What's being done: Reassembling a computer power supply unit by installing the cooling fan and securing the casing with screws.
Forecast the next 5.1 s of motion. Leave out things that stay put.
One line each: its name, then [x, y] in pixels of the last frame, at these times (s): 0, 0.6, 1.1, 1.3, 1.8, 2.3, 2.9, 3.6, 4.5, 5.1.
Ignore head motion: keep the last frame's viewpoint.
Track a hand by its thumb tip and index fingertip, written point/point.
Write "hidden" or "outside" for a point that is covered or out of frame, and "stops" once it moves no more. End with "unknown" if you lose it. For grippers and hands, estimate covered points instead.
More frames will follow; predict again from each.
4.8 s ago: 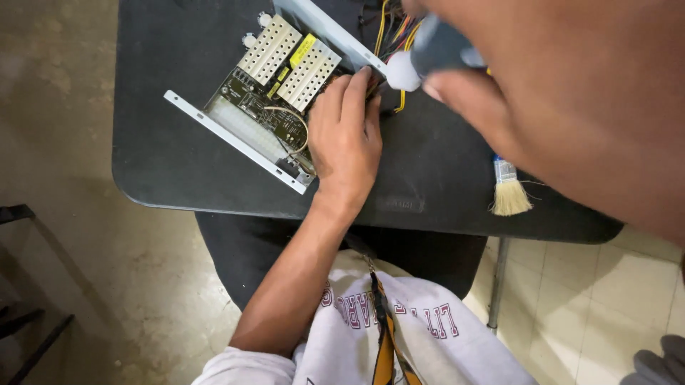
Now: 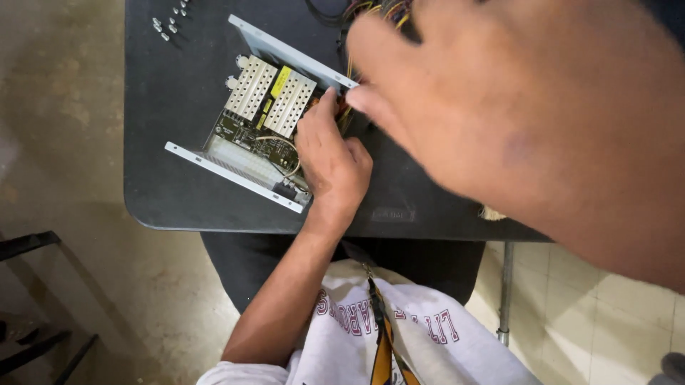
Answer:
open power supply base with circuit board and cables: [268, 115] [270, 118] [269, 117] [269, 115] [268, 118] [267, 120] [250, 157] [303, 143] [344, 169] [359, 175]
gray-handled screwdriver: hidden hidden hidden [354, 119] [352, 111] [350, 115] [590, 79] [566, 84] stops
left hand: [336, 142]/[330, 92] [337, 144]/[337, 96] [341, 144]/[339, 97] [342, 144]/[340, 96] [344, 141]/[341, 98] [346, 142]/[343, 100] [353, 238]/[342, 212] [235, 195]/[242, 152] [290, 229]/[292, 179] [188, 2]/outside

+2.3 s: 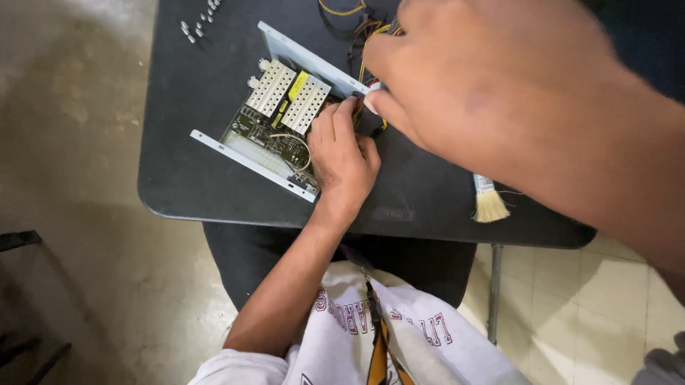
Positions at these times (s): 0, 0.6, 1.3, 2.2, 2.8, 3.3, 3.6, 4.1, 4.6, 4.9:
open power supply base with circuit board and cables: [285, 113] [283, 131] [314, 138] [348, 166] [361, 175] stops
gray-handled screwdriver: [375, 96] [568, 90] [548, 92] stops
metal power supply cover with fan grille: hidden outside outside outside outside outside outside outside outside [403, 53]
black square cooling fan: hidden hidden outside outside outside outside outside outside outside [385, 46]
left hand: [355, 137]/[355, 98] [366, 210]/[358, 186] [253, 178]/[261, 139] [304, 208]/[306, 165] [233, 1]/outside outside outside outside [489, 100]/[483, 97] [411, 230]/[413, 214]
right hand: [391, 100]/[430, 87] [614, 118]/[641, 98] [417, 138]/[429, 96] [449, 93]/[445, 48] [392, 90]/[384, 71] [452, 45]/[451, 35] [477, 56]/[473, 50] [558, 19]/[555, 2] outside [486, 64]/[457, 59]

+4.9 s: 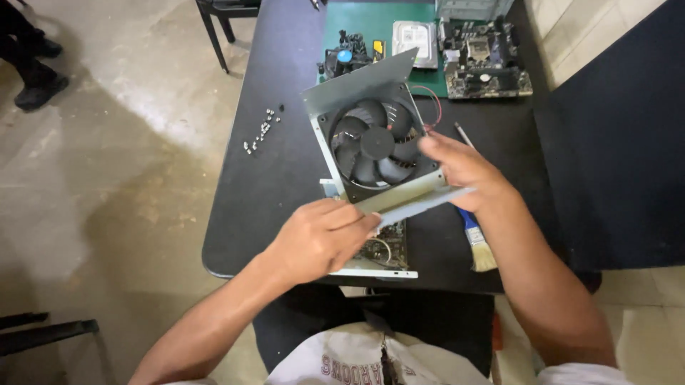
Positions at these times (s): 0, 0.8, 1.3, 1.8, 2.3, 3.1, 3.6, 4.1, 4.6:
open power supply base with circuit board and cables: [380, 248] [380, 248] [375, 209] [404, 186] stops
metal power supply cover with fan grille: [380, 144] [276, 217] [284, 221] [302, 233] [313, 220] [320, 222] [301, 213] [326, 235] [329, 232]
black square cooling fan: [376, 143] [278, 217] [281, 218] [298, 226] [316, 224] [324, 219] [299, 225] [329, 215] [322, 216]
left hand: [372, 228]/[376, 223] [247, 206]/[250, 199] [227, 221]/[232, 209] [241, 229]/[249, 215] [234, 210]/[257, 206] [225, 215]/[255, 210] [224, 211]/[257, 211] [239, 211]/[269, 222] [229, 218]/[259, 217]
right hand: [427, 144]/[410, 143] [345, 217]/[345, 174] [400, 257]/[401, 249] [399, 227]/[397, 205] [312, 212]/[315, 195] [310, 196]/[299, 188] [312, 232]/[276, 208] [307, 185]/[328, 196] [307, 195]/[313, 193]

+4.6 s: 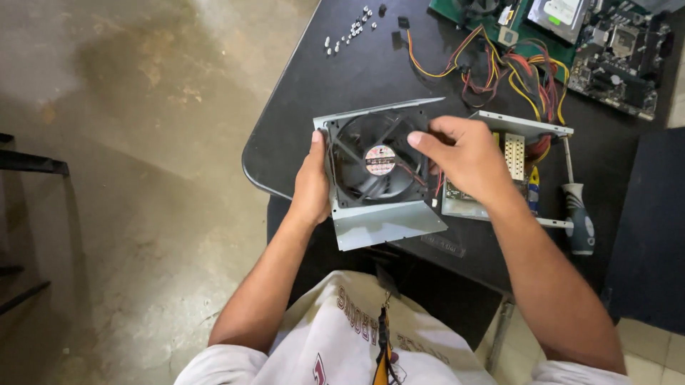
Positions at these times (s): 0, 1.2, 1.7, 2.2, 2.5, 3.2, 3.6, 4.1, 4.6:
metal power supply cover with fan grille: [380, 180] [384, 180] [384, 179] [376, 164] [438, 105] [439, 215] [442, 211] [352, 197] [329, 201]
black square cooling fan: [379, 159] [378, 171] [386, 167] [377, 156] [412, 117] [440, 221] [441, 218] [352, 192] [328, 198]
left hand: [319, 131]/[339, 140] [345, 158]/[355, 144] [320, 135]/[355, 147] [359, 152]/[351, 151] [432, 191]/[425, 130] [429, 219]/[427, 179] [428, 208]/[425, 172] [331, 180]/[335, 168] [300, 185]/[309, 171]
right hand: [417, 140]/[420, 141] [415, 147]/[422, 143] [417, 145]/[425, 140] [413, 157]/[429, 130] [400, 179]/[441, 120] [464, 205]/[467, 148] [467, 194]/[466, 148] [417, 143]/[415, 135] [339, 46]/[331, 35]

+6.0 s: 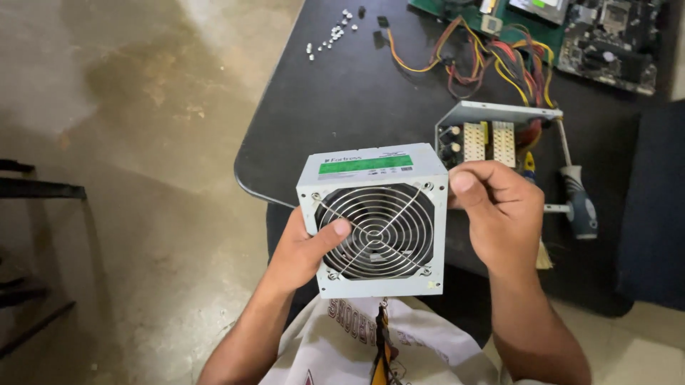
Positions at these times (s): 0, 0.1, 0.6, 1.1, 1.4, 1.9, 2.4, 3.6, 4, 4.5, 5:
black square cooling fan: [375, 232] [379, 239] [387, 240] [382, 232] [379, 228] [378, 231] [377, 231] [377, 228] stops
small silver screw: hidden [455, 181] [462, 183] [467, 193] [467, 173] hidden hidden hidden hidden hidden [468, 173]
left hand: [348, 216]/[361, 194] [356, 223]/[368, 199] [360, 226]/[373, 206] [356, 220]/[366, 194] [356, 212]/[369, 193] [355, 215]/[366, 194] [356, 215]/[366, 198] [352, 214]/[365, 191] [356, 213]/[369, 194] [358, 211]/[370, 198] [354, 215]/[366, 200]
right hand: [457, 173]/[449, 175] [459, 181]/[455, 182] [468, 190]/[472, 180] [472, 194]/[468, 186] [470, 179]/[463, 170] [451, 181]/[437, 173] [449, 180]/[437, 172] [444, 177]/[433, 169] [447, 177]/[435, 169] [445, 176]/[435, 169] [470, 174]/[465, 168]

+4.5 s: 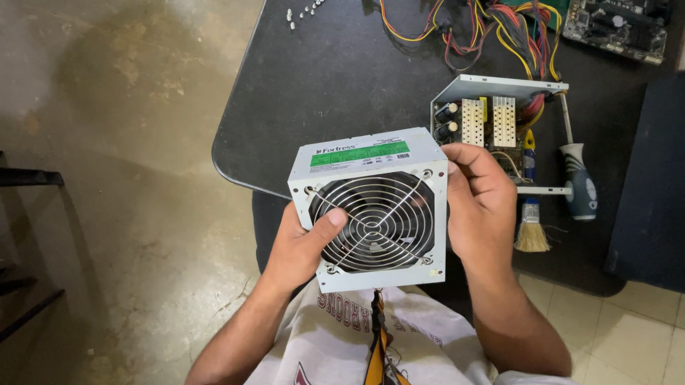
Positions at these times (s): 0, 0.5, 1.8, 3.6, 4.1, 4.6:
gray-handled screwdriver: [574, 153] [574, 153] [574, 153] hidden hidden [478, 78]
metal power supply cover with fan grille: [370, 211] [371, 210] [366, 208] [352, 179] stops
black square cooling fan: [371, 221] [372, 222] [370, 214] [351, 171] stops
small silver screw: hidden [470, 161] [416, 163] [387, 120] stops
left hand: [347, 206]/[360, 191] [342, 211]/[356, 192] [342, 207]/[351, 187] [333, 149]/[336, 159] [332, 150]/[337, 156] [332, 149]/[333, 151]
right hand: [444, 165]/[432, 156] [472, 162]/[467, 156] [423, 162]/[422, 153] unknown

